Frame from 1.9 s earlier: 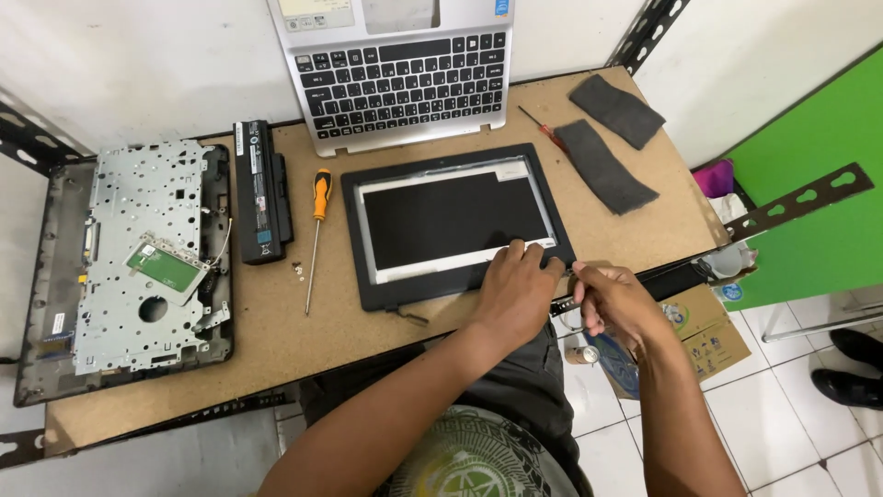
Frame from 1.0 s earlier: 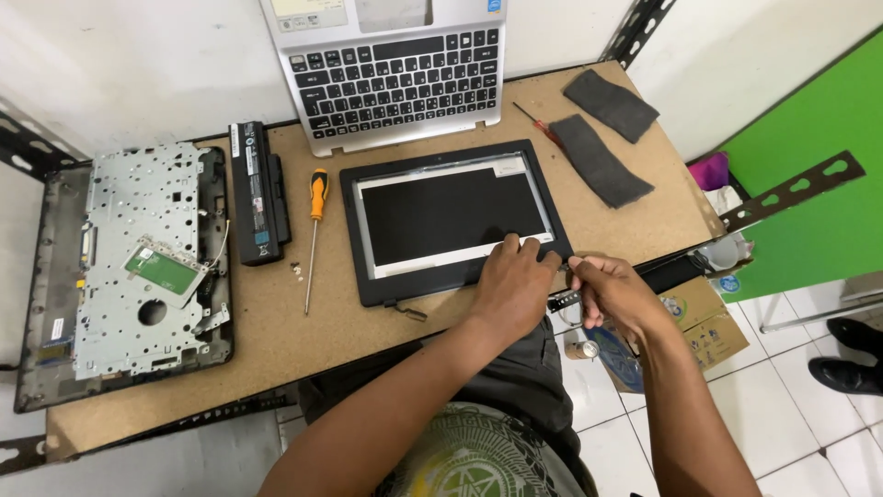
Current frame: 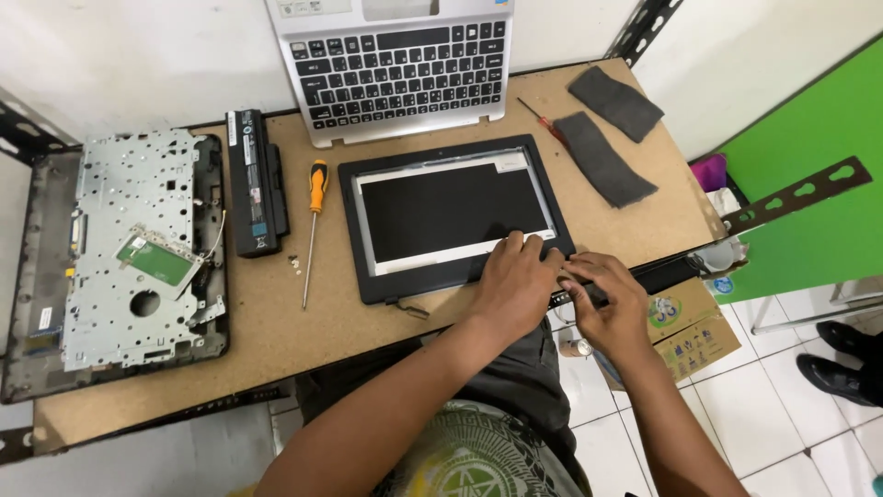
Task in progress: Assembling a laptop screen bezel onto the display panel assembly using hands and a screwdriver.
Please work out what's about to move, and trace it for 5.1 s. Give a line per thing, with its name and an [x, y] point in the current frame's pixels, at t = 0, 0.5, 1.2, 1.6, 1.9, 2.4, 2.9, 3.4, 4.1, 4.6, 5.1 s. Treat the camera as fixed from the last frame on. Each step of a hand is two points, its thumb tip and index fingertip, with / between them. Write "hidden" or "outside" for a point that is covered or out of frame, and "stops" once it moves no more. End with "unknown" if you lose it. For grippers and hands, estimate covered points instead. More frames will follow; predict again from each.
right hand: [561, 278]/[563, 266] [565, 266]/[562, 272] [567, 258]/[564, 278] [571, 271]/[569, 270] [569, 277]/[571, 268] [576, 263]/[567, 274] [585, 267]/[568, 274] [580, 275]/[563, 273] [569, 279]/[565, 273] [565, 276]/[568, 274] [563, 282]/[566, 278]

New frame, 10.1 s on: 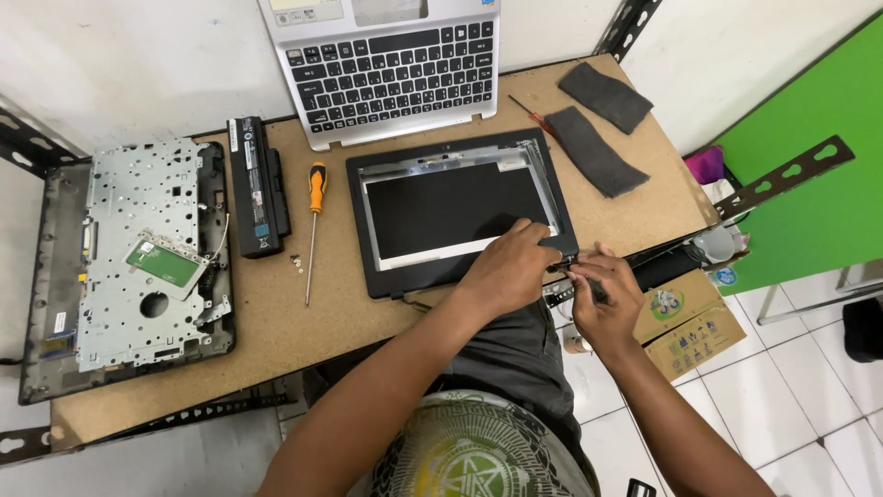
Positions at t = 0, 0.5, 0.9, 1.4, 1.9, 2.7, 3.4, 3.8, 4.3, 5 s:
left hand: [542, 264]/[554, 261] [537, 261]/[550, 260] [505, 274]/[514, 252] [407, 296]/[406, 271] [382, 308]/[387, 290] [383, 299]/[385, 290] [382, 307]/[385, 294] [385, 306]/[384, 289] [387, 306]/[399, 293] [395, 310]/[401, 297]
right hand: [571, 265]/[571, 267] [565, 268]/[569, 259] [567, 246]/[562, 243] [558, 219]/[557, 213] [557, 228]/[556, 219] [549, 191]/[547, 187] [535, 161]/[527, 154] [525, 151]/[520, 141] [436, 288]/[435, 293] [410, 303]/[408, 300]

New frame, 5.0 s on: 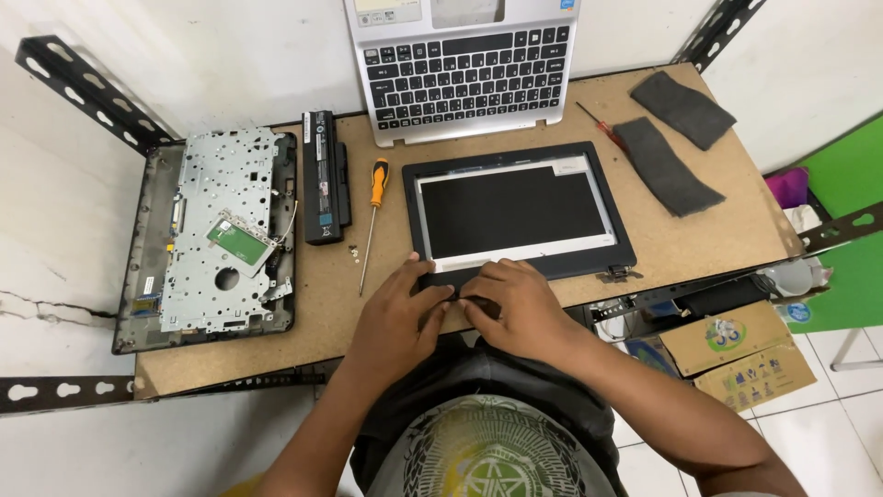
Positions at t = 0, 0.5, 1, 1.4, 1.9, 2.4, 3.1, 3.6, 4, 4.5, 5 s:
right hand: [461, 301]/[459, 298] [460, 293]/[454, 292] [470, 279]/[464, 286] [484, 284]/[480, 283] [485, 288]/[487, 279] [614, 232]/[613, 219] [638, 261]/[637, 256] [629, 259]/[619, 205] [628, 258]/[618, 210] [618, 261]/[614, 213] [534, 278]/[538, 263]

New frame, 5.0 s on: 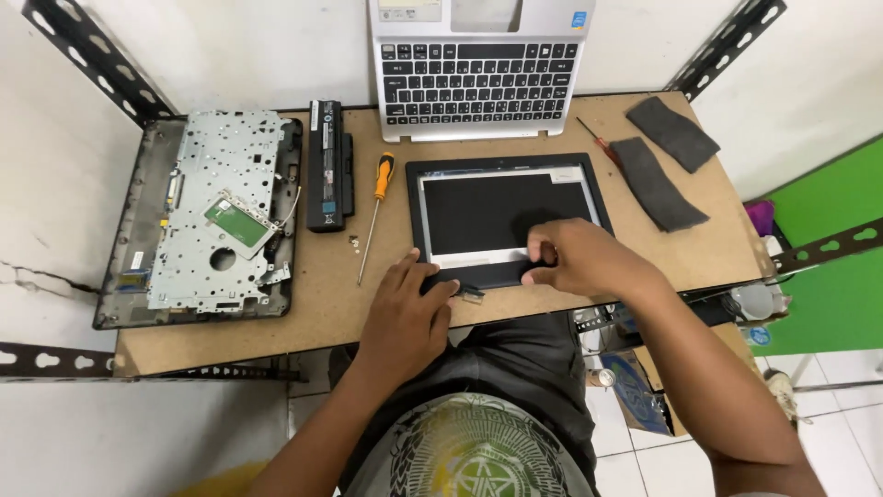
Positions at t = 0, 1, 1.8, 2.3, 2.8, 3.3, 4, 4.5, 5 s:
left hand: [444, 301]/[456, 288] [448, 298]/[456, 285] [449, 296]/[452, 282] [447, 299]/[445, 285] [434, 298]/[427, 286] [425, 296]/[424, 278] [428, 305]/[426, 278] [426, 293]/[427, 278] [431, 303]/[426, 273]
right hand: [533, 279]/[538, 264] [502, 282]/[509, 279] [474, 281]/[479, 277] [473, 269]/[478, 264] [437, 282]/[446, 269] [433, 285]/[446, 272] [431, 278]/[439, 270] [432, 283]/[441, 277] [431, 280]/[434, 267]

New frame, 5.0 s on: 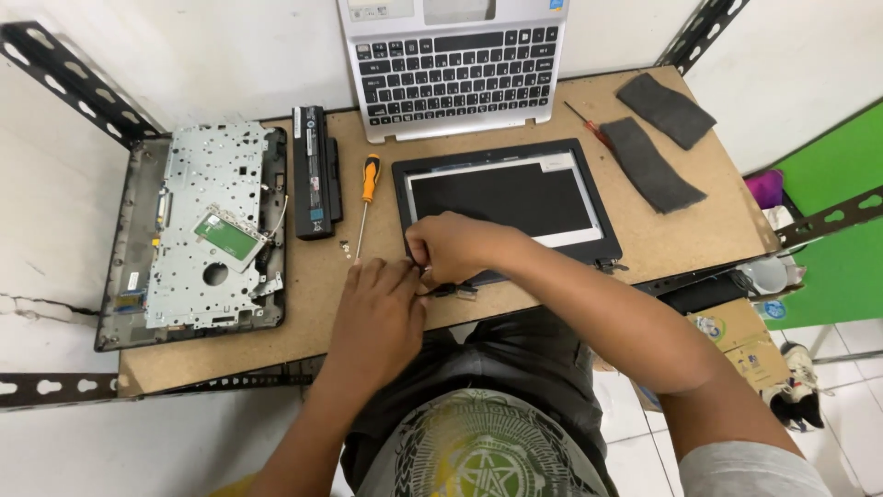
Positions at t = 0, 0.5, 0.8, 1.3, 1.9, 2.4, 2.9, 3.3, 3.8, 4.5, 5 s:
laptop display assembly with black bezel: [505, 213] [502, 215] [503, 217] [506, 222] [508, 227] [507, 234] [511, 235] [515, 234] [499, 237] stops
left hand: [424, 303]/[419, 273] [435, 298]/[417, 274] [437, 301]/[417, 275] [439, 318]/[421, 289] [412, 252]/[394, 234] [408, 233]/[419, 255] [411, 227]/[423, 254] [397, 193]/[409, 221] [388, 193]/[408, 213] [412, 171]/[407, 201] [422, 173]/[418, 186]
right hand: [423, 280]/[426, 267] [426, 163]/[422, 153] [401, 166]/[403, 164] [402, 167]/[413, 174] [397, 169]/[406, 175] [394, 171]/[405, 179] [389, 171]/[407, 187] [392, 174]/[407, 189] [445, 169]/[442, 179] [467, 165]/[456, 178] [469, 167]/[459, 183]

